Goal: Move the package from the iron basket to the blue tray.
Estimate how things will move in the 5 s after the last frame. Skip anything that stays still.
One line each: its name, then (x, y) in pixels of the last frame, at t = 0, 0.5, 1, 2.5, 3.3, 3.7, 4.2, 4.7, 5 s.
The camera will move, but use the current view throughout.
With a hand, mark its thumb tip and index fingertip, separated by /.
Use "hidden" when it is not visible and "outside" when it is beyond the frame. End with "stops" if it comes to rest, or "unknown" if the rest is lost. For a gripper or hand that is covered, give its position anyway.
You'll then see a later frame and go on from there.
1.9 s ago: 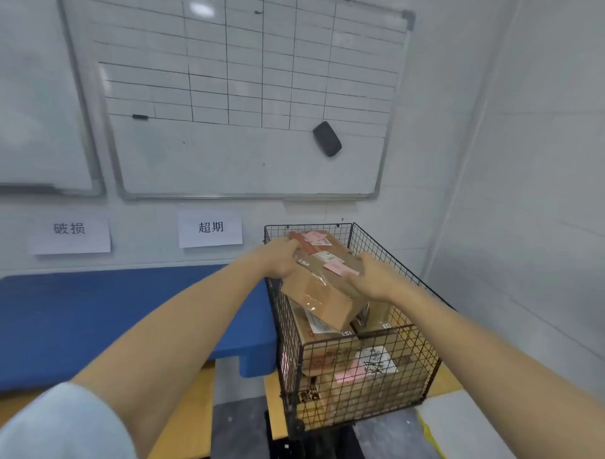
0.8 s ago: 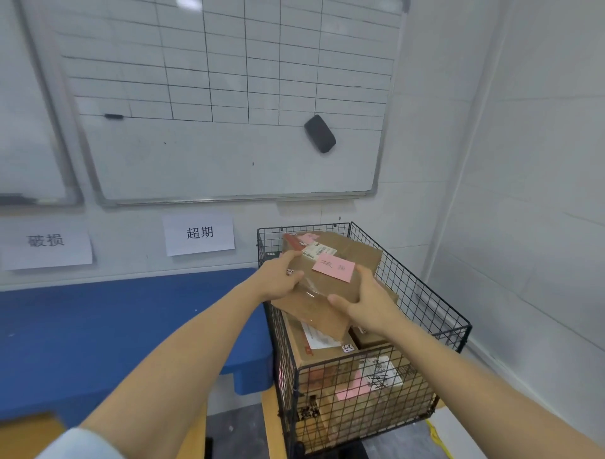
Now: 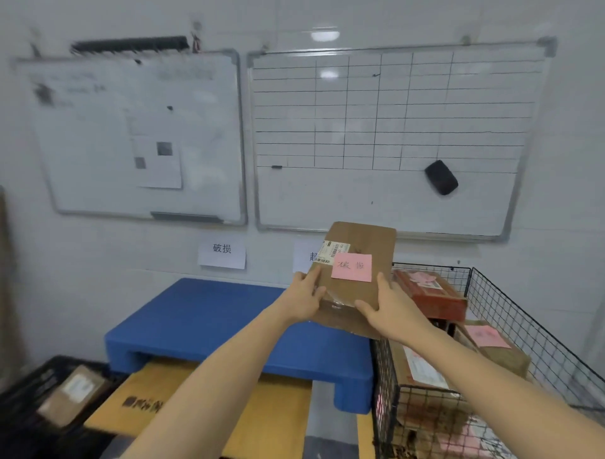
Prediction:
large taped brown cardboard box: (352, 276) (264, 276) (226, 277) (197, 296) (192, 290) stops
left hand: (323, 283)/(322, 264) (226, 278)/(226, 261) (184, 268)/(189, 257) (165, 281)/(170, 271) (196, 254)/(206, 246) (280, 269)/(290, 258) (387, 292)/(393, 280) (423, 285)/(417, 277) (430, 292)/(415, 281)
right hand: (353, 298)/(376, 270) (248, 289)/(266, 270) (204, 274)/(218, 250) (162, 278)/(177, 267) (200, 259)/(218, 246) (286, 270)/(304, 259) (403, 303)/(424, 294) (441, 290)/(462, 283) (443, 290)/(456, 287)

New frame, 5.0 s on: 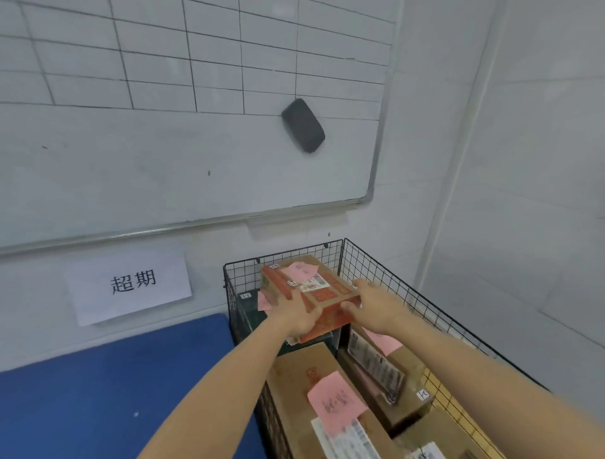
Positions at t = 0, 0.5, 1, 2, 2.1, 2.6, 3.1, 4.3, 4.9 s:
orange-red printed cardboard box: (310, 294) (306, 295) (306, 269) outside outside outside outside outside outside
left hand: (321, 302)/(296, 284) (327, 300)/(295, 283) (320, 294)/(296, 262) outside outside outside outside outside outside
right hand: (340, 299)/(351, 285) (341, 304)/(343, 288) (344, 293)/(344, 271) outside/(46, 293) outside/(7, 306) outside outside outside outside

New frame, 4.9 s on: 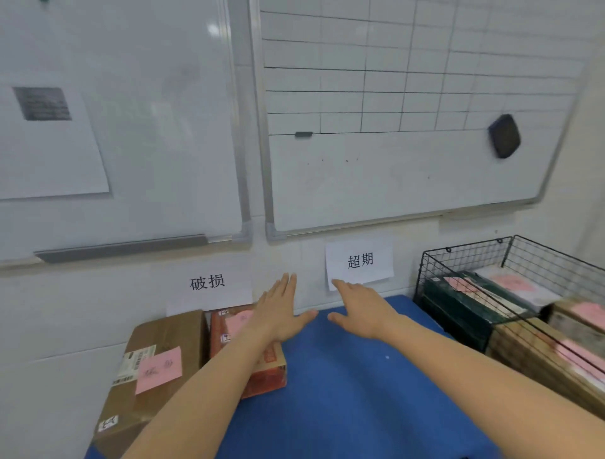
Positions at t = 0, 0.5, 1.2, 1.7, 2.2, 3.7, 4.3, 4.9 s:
small narrow brown box: (581, 324) (581, 324) (581, 324) (595, 335) (591, 330) (544, 308) (557, 304) (574, 284)
left hand: (316, 307)/(293, 270) (535, 294)/(494, 271) outside/(576, 279) outside outside/(594, 292) outside/(534, 280) outside/(538, 277) outside/(556, 254)
right hand: (327, 310)/(330, 273) (590, 285)/(595, 248) outside outside outside (596, 285)/(569, 270) outside/(580, 266) outside/(590, 250)

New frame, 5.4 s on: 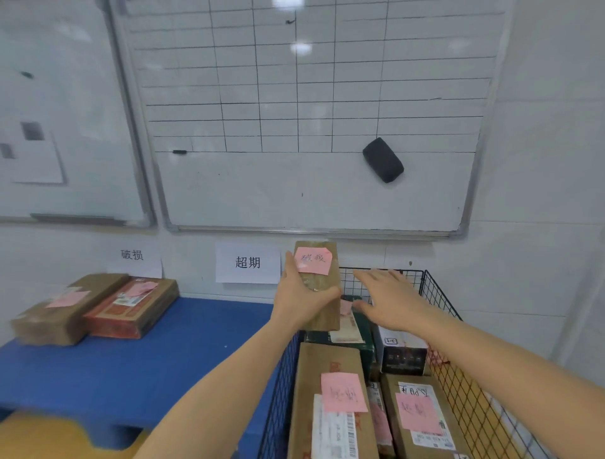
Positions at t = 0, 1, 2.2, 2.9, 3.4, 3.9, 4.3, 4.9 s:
small narrow brown box: (318, 284) (136, 283) (147, 280) (140, 278) stops
left hand: (341, 286)/(288, 248) (118, 270)/(92, 251) (119, 261)/(121, 254) (100, 251)/(109, 246) (123, 248)/(133, 230) (230, 268)/(238, 250) (328, 307)/(323, 278) (388, 321)/(378, 293)
right hand: (349, 298)/(351, 263) (137, 273)/(149, 249) (116, 274)/(127, 252) (108, 268)/(127, 250) (133, 256)/(154, 235) (234, 276)/(256, 250) (362, 325)/(387, 292) (411, 332)/(425, 305)

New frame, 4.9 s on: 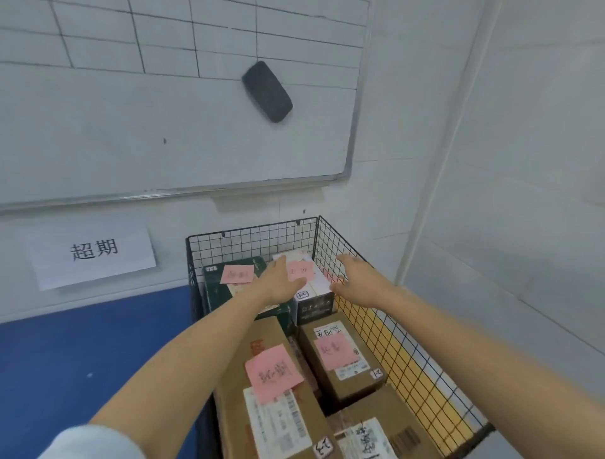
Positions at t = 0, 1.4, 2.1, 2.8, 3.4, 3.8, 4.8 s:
white and black carton: (304, 283) (310, 272) (268, 264) (261, 270) (266, 265) (271, 272) (273, 276)
left hand: (305, 279)/(286, 252) (324, 273)/(299, 256) (270, 262)/(243, 252) (260, 271)/(234, 259) (249, 270)/(237, 257) (259, 257)/(225, 247) (287, 268)/(245, 251)
right hand: (329, 285)/(335, 253) (321, 282)/(321, 259) (278, 276)/(277, 244) (265, 261)/(262, 234) (279, 263)/(276, 238) (295, 280)/(289, 259) (289, 267)/(284, 253)

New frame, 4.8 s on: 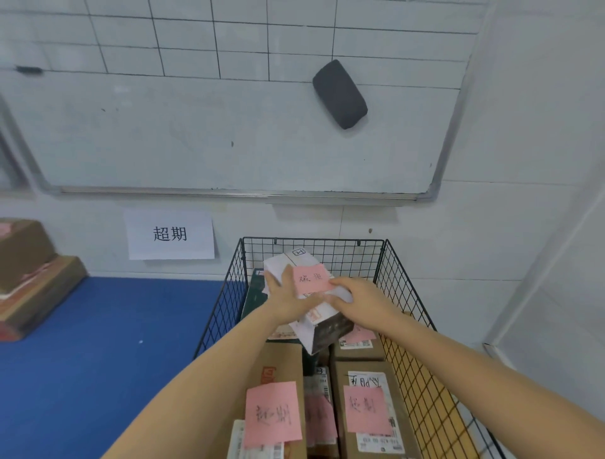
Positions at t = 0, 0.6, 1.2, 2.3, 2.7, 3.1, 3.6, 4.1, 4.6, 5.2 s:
white and black carton: (309, 298) (314, 284) (297, 297) (287, 261) (281, 262) (247, 286) (126, 279) outside outside outside
left hand: (324, 295)/(288, 264) (335, 302)/(296, 258) (319, 306)/(280, 272) (303, 272)/(266, 230) (298, 284)/(263, 225) (271, 315)/(225, 247) (137, 304)/(99, 237) outside outside outside
right hand: (326, 295)/(328, 276) (333, 285)/(333, 262) (309, 299)/(313, 259) (303, 251)/(313, 211) (300, 257)/(313, 210) (276, 292)/(298, 235) (145, 286)/(183, 220) outside outside outside

